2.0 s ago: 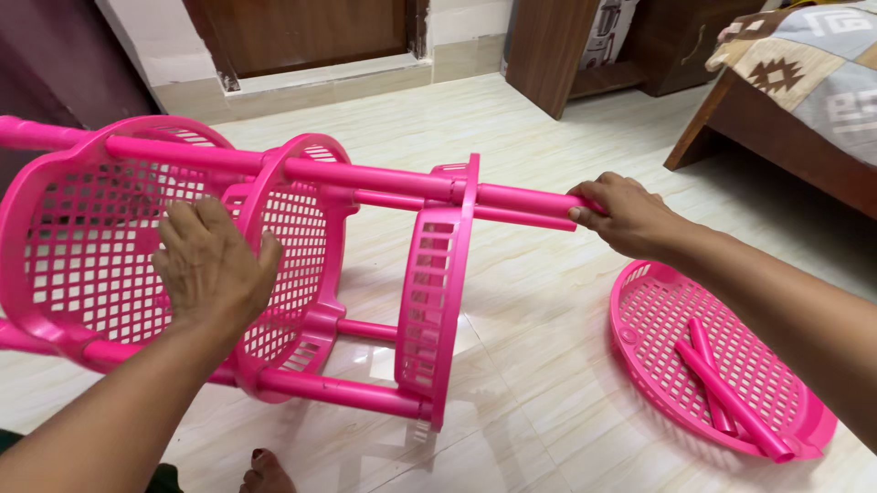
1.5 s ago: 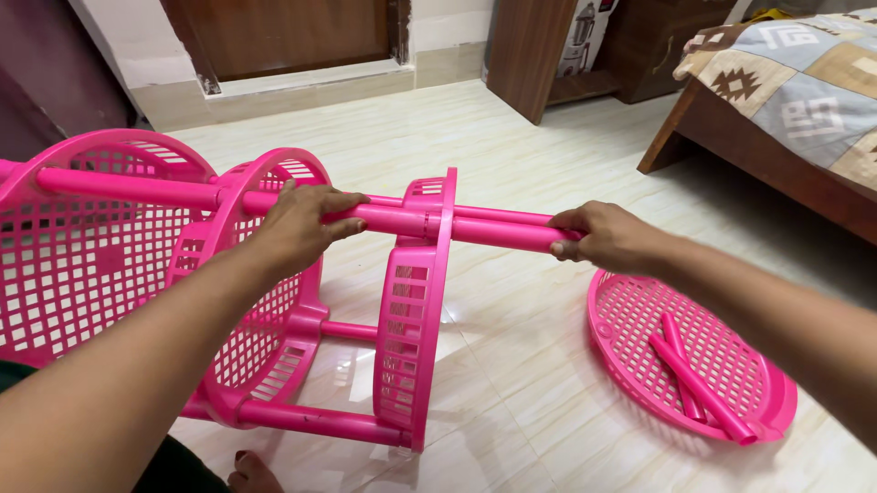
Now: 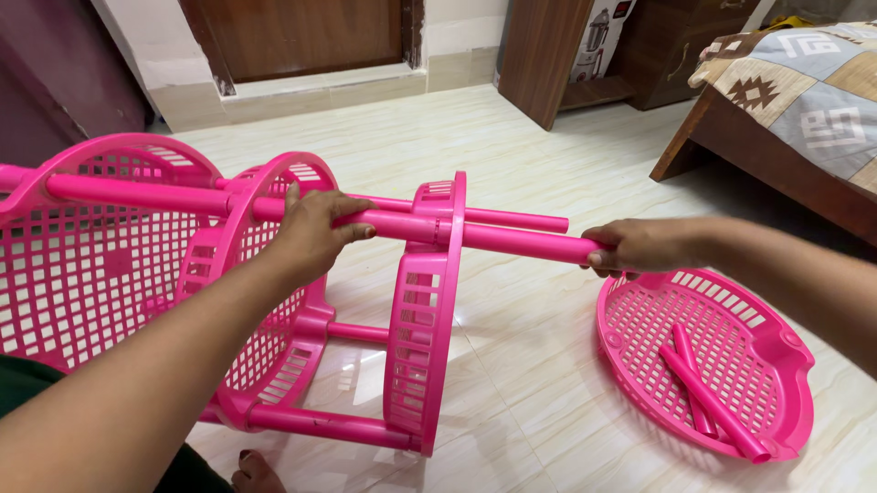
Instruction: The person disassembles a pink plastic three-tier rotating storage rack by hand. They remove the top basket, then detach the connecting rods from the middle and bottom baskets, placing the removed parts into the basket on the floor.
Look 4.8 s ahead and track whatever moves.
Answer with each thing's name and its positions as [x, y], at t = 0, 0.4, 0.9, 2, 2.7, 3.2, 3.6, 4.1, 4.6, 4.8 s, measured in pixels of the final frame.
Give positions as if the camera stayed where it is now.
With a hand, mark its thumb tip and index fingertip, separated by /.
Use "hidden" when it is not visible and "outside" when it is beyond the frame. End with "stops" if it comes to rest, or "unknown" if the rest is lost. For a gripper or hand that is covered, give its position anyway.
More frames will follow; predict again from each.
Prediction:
right hand: [582, 260]/[587, 267] [587, 251]/[586, 259] [594, 257]/[598, 244] [583, 237]/[582, 250] [577, 235]/[579, 260] [574, 250]/[580, 249] [577, 254]/[579, 257] [577, 248]/[576, 261] [573, 262]/[577, 249] [574, 239]/[575, 265]

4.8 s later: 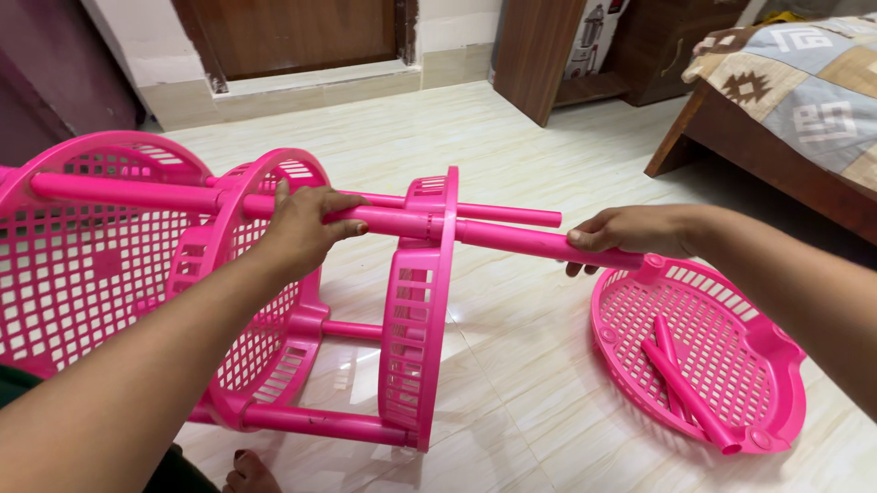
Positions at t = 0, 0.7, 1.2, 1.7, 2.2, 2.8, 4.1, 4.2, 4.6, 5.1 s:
pink plastic tiered storage rack: [255, 290] [253, 291] [255, 287] [268, 283] [285, 279] [290, 275] [249, 304] [264, 299] [309, 243] [299, 265]
pink plastic connecting rod: [548, 245] [543, 252] [568, 263] [653, 335] [668, 370] [667, 373] [666, 384] stops
pink plastic connecting rod: [506, 214] [506, 214] [506, 214] [506, 214] [506, 214] [506, 214] [537, 228] [544, 211] [585, 166] [574, 242]
left hand: [367, 227]/[365, 206] [363, 229]/[361, 207] [361, 226]/[361, 205] [362, 226]/[360, 203] [364, 224]/[364, 205] [367, 227]/[365, 204] [242, 218]/[251, 210] [244, 221]/[251, 211] [280, 289]/[269, 273] [271, 285]/[250, 289]
right hand: [566, 237]/[567, 262] [557, 274]/[568, 248] [589, 295]/[598, 283] [670, 368]/[672, 359] [683, 400]/[687, 399] [668, 398]/[684, 391] [544, 240]/[552, 236] [550, 224]/[559, 219] [580, 184]/[592, 164] [572, 260]/[588, 240]

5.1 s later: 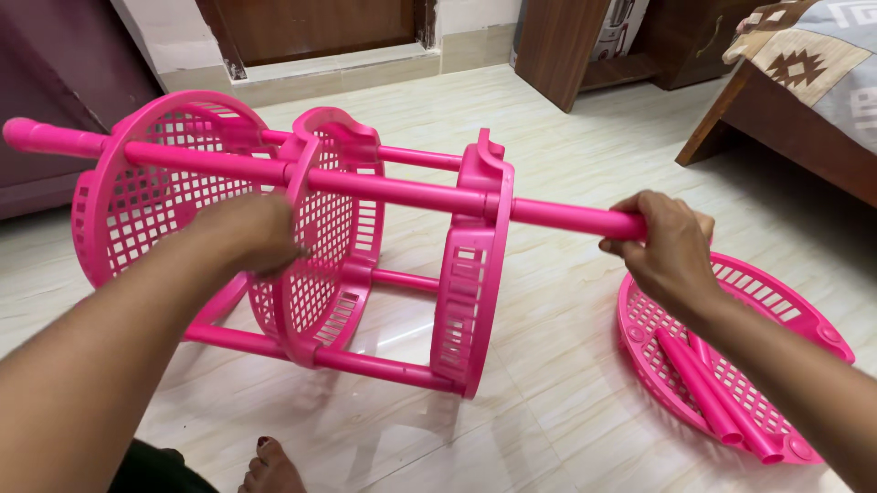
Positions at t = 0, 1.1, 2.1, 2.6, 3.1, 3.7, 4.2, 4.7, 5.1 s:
pink plastic connecting rod: [603, 223] [598, 245] [603, 244] [605, 248] [603, 243] [603, 251] [600, 255] [604, 252] [610, 252]
left hand: [291, 260]/[271, 263] [383, 219]/[386, 195] [384, 218]/[386, 194] [385, 219]/[388, 196] [383, 220]/[386, 199] [379, 224]/[382, 201] [380, 223]/[383, 201] stops
right hand: [599, 243]/[618, 221] [609, 259]/[615, 254] [622, 256]/[630, 263] [633, 255]/[633, 262] [639, 260]/[651, 257] [620, 257]/[617, 268] [615, 274]/[624, 250] [611, 271]/[619, 268] [609, 272]/[627, 252]

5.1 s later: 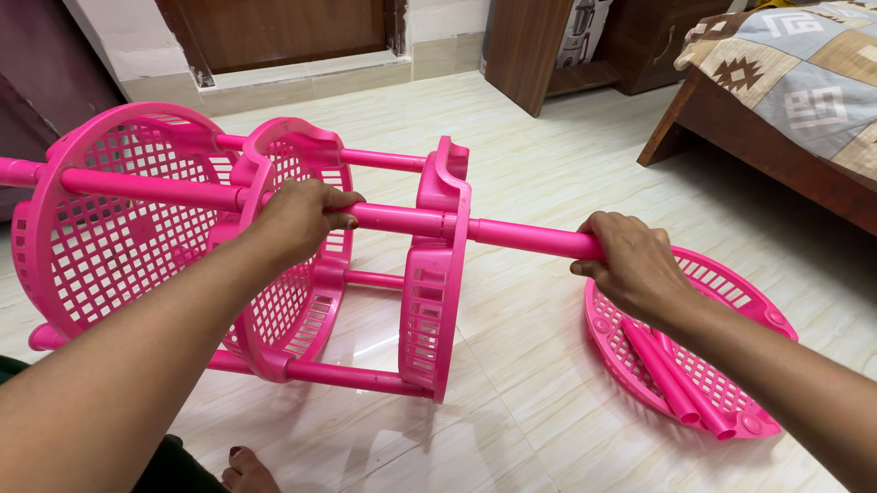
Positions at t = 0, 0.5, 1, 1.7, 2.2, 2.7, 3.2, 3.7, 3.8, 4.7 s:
pink plastic tiered storage rack: [285, 251] [286, 250] [284, 252] [284, 249] [306, 245] [314, 241] [312, 258] [325, 272] [328, 274] [320, 278]
pink plastic connecting rod: [563, 244] [563, 246] [559, 238] [630, 242] [693, 325] [683, 345] [640, 357] stops
left hand: [354, 221]/[357, 200] [356, 222]/[357, 201] [355, 221]/[358, 201] [352, 221]/[355, 198] [356, 218]/[360, 196] [363, 213]/[367, 194] [396, 215]/[402, 198] [429, 278]/[442, 230] [426, 274]/[443, 235] [431, 270]/[423, 257]
right hand: [573, 267]/[589, 247] [581, 249]/[583, 256] [582, 270]/[590, 243] [638, 303]/[638, 292] [704, 367]/[711, 358] [698, 396]/[708, 375] [645, 333]/[639, 309] [544, 246]/[522, 251] [544, 250]/[522, 254] [524, 247]/[516, 264]

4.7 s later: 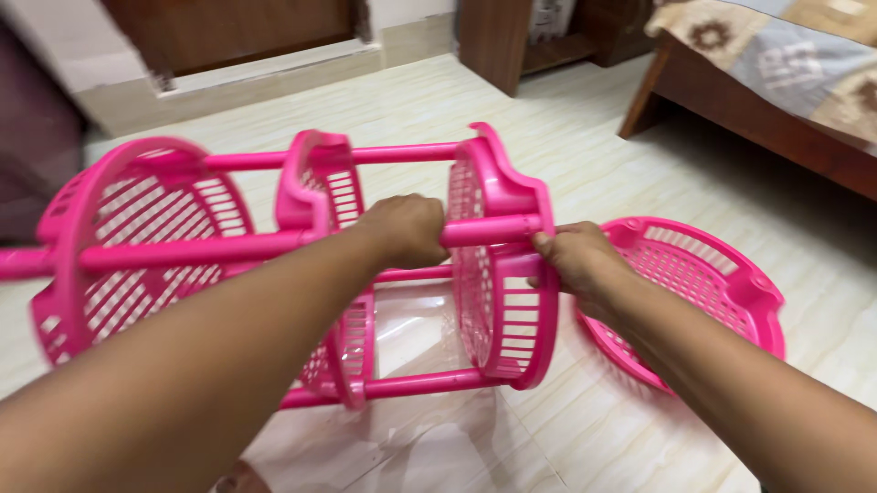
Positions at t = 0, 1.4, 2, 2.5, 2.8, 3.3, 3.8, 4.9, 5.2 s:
pink plastic tiered storage rack: [329, 271] [337, 263] [329, 271] [327, 281] [335, 274] [330, 269] [330, 276] [355, 255] [348, 266]
left hand: [441, 258]/[433, 245] [444, 262]/[429, 255] [430, 245]/[427, 237] [438, 260]/[424, 258] [432, 250]/[427, 242] [446, 271]/[425, 257] [323, 152]/[308, 145] [349, 294]/[330, 284] [330, 316]/[303, 287]
right hand: [535, 231]/[526, 248] [549, 229]/[534, 247] [539, 219]/[528, 237] [540, 229]/[526, 244] [551, 228]/[536, 245] [550, 232]/[537, 237] [501, 185]/[504, 189] [510, 333]/[532, 305] [565, 218]/[557, 223]

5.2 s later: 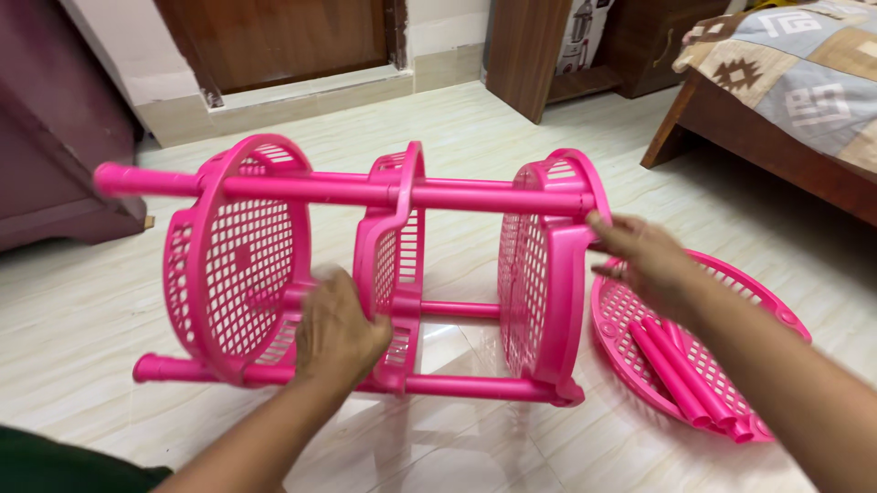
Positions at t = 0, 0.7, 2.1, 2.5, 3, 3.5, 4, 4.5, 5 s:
pink plastic tiered storage rack: [388, 267] [382, 269] [376, 281] [374, 284] [380, 276] [376, 288] [376, 288] [371, 301] [377, 261]
left hand: [371, 315]/[346, 288] [482, 238]/[477, 227] [471, 259]/[468, 247] [474, 283]/[461, 274] [481, 263]/[480, 256] [488, 298]/[479, 292] [482, 293]/[477, 276] [393, 187]/[374, 177] [386, 216]/[380, 206]
right hand: [594, 217]/[583, 224] [601, 207]/[574, 223] [599, 215]/[579, 221] [595, 222]/[577, 225] [601, 222]/[581, 226] [606, 237]/[587, 231] [581, 201]/[569, 217] [576, 209]/[570, 210] [577, 264]/[572, 244]

